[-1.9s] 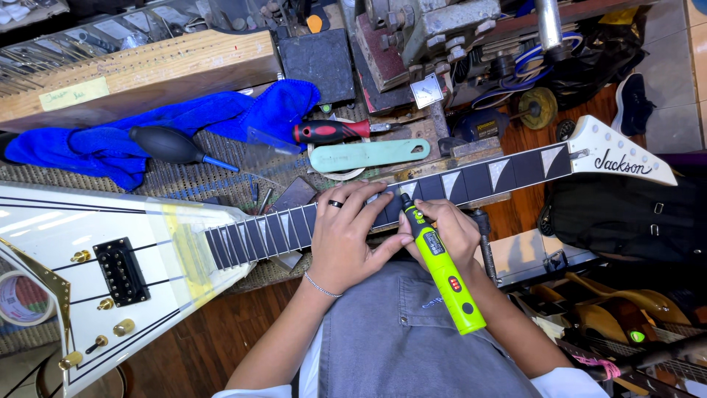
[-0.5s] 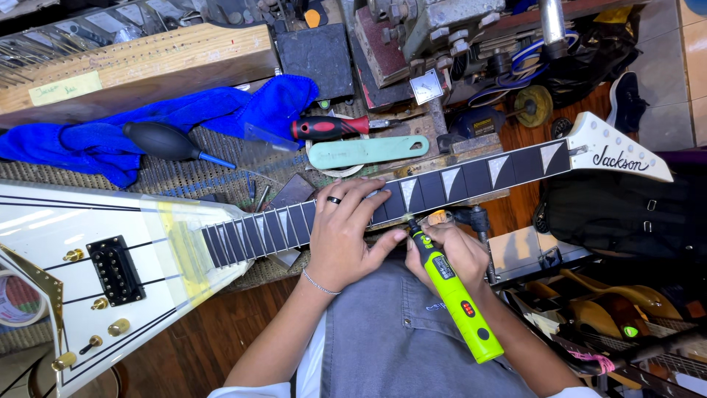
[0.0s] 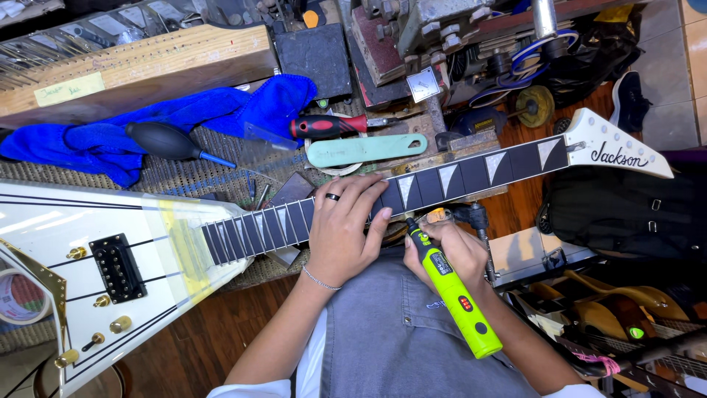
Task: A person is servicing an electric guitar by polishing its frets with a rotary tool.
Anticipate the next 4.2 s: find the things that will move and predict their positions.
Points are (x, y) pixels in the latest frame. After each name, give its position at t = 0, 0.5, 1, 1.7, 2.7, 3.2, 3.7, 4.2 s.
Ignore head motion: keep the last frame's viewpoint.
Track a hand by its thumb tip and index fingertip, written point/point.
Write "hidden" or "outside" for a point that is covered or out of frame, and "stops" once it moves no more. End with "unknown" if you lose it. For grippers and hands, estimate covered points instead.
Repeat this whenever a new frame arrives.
lime green rotary tool: (452, 290) (502, 282) (490, 245) (486, 244) (494, 278) (497, 279) (513, 251) (508, 239)
left hand: (390, 209)/(388, 183) (408, 247)/(400, 248) (441, 212)/(427, 176) (457, 225)/(429, 177) (453, 230)/(429, 182) (436, 204)/(432, 174) (447, 208)/(445, 180) (477, 221)/(454, 173)
right hand: (410, 237)/(421, 231) (454, 230)/(470, 220) (445, 194)/(454, 183) (437, 202)/(450, 182) (450, 224)/(458, 215) (451, 228)/(460, 220) (471, 197)/(479, 188) (463, 194)/(474, 180)

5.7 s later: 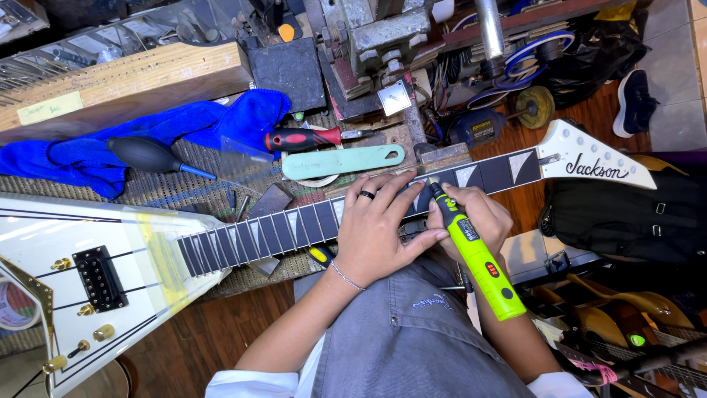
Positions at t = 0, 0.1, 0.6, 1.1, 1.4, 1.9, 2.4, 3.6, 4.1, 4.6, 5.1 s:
lime green rotary tool: (476, 250) (477, 250) (487, 283) (497, 285) (525, 272) (477, 253) (471, 251) (480, 287) (529, 298) (523, 272) (504, 248)
left hand: (443, 233)/(422, 183) (444, 233)/(423, 183) (440, 230)/(423, 184) (422, 205)/(426, 180) (435, 225)/(437, 215) (430, 211)/(424, 179) (427, 211)/(423, 179) (430, 213)/(425, 180) (433, 220)/(437, 198) (449, 233)/(445, 225) (456, 203)/(446, 173)
right hand: (431, 205)/(443, 193) (432, 207)/(443, 195) (441, 231)/(451, 220) (446, 236)/(454, 225) (467, 221)/(476, 207) (436, 207)/(442, 191) (433, 204)/(441, 192) (439, 235)/(447, 223) (472, 238)/(482, 225) (474, 216)/(483, 203) (461, 198)/(469, 184)

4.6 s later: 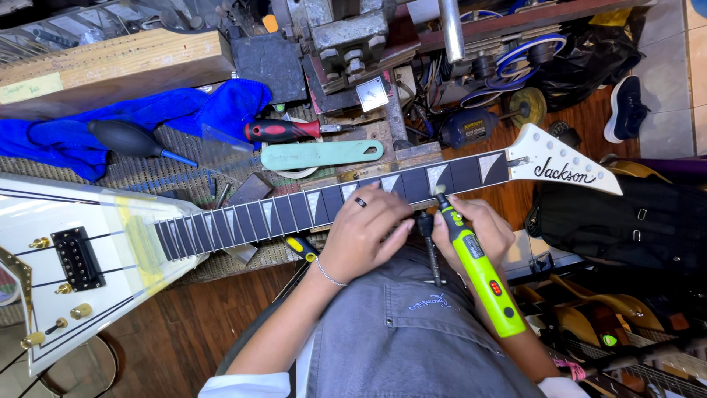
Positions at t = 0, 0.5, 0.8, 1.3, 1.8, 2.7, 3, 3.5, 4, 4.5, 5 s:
lime green rotary tool: (481, 268) (465, 245) (464, 243) (461, 247) (470, 274) (464, 242) (464, 241) (466, 251) (473, 271) (522, 276) (493, 242)
left hand: (415, 228)/(413, 220) (423, 199)/(415, 170) stops
right hand: (439, 213)/(449, 201) (428, 195)/(437, 182) (427, 196)/(436, 183) (426, 200)/(435, 188) (430, 223)/(440, 211) (426, 191)/(435, 182) (424, 192)/(434, 183) (427, 204)/(437, 193) (430, 222)/(440, 214) (469, 220)/(477, 211) (456, 190)/(466, 181)

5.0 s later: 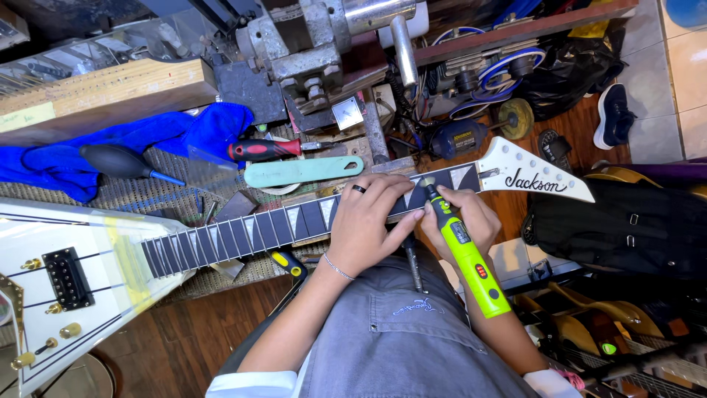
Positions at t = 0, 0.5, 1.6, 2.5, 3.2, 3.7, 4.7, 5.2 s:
lime green rotary tool: (466, 252) (464, 249) (470, 273) (501, 272) (468, 246) (466, 245) (512, 279) (515, 261)
left hand: (418, 212)/(412, 191) (425, 218)/(417, 186) (421, 215)/(415, 186) (414, 210)/(413, 186) (415, 208)/(414, 187) (416, 208)/(414, 187) (421, 214)/(422, 189) (439, 212)/(437, 178)
right hand: (429, 203)/(439, 194) (425, 202)/(436, 191) (429, 224)/(438, 213) (448, 217)/(456, 209) (425, 205)/(438, 191) (423, 201)/(436, 190) (460, 225)/(466, 216) (474, 207)/(482, 198)

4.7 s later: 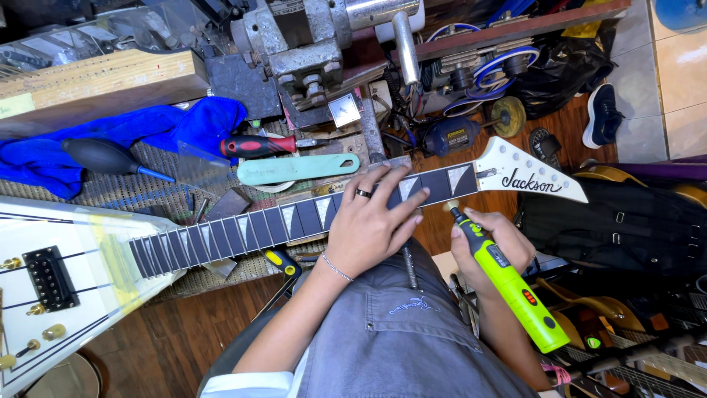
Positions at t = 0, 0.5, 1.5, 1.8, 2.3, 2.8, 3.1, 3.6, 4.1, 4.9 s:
lime green rotary tool: (508, 280) (511, 261) (496, 244) (496, 242) (496, 244) (504, 268) (513, 270) (498, 242) (498, 240) (503, 265)
left hand: (418, 213)/(420, 188) (436, 212)/(435, 177) (445, 201)/(446, 174) (446, 199)/(446, 172) unknown
right hand: (457, 225)/(464, 217) (472, 207)/(479, 198) (453, 197)/(464, 181) (453, 195)/(464, 181) (453, 199)/(465, 183) (459, 220)/(467, 207) (461, 221)/(468, 207) (457, 191)/(465, 181) (454, 191)/(463, 180) (458, 219)/(467, 204)

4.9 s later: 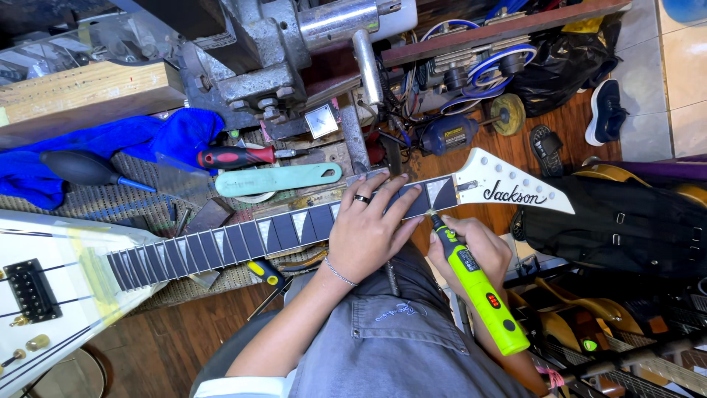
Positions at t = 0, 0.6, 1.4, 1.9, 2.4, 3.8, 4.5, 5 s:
lime green rotary tool: (478, 284) (538, 312) (434, 300) (368, 312) (382, 320) stops
left hand: (420, 216)/(420, 188) (421, 223)/(430, 198) (434, 355)/(450, 329) (375, 363)/(373, 323) (380, 367)/(381, 323) stops
right hand: (434, 235)/(444, 220) (478, 245)/(486, 235) (415, 232)/(419, 226) (396, 253)/(385, 237) (407, 258)/(396, 244) (409, 258)/(402, 241) stops

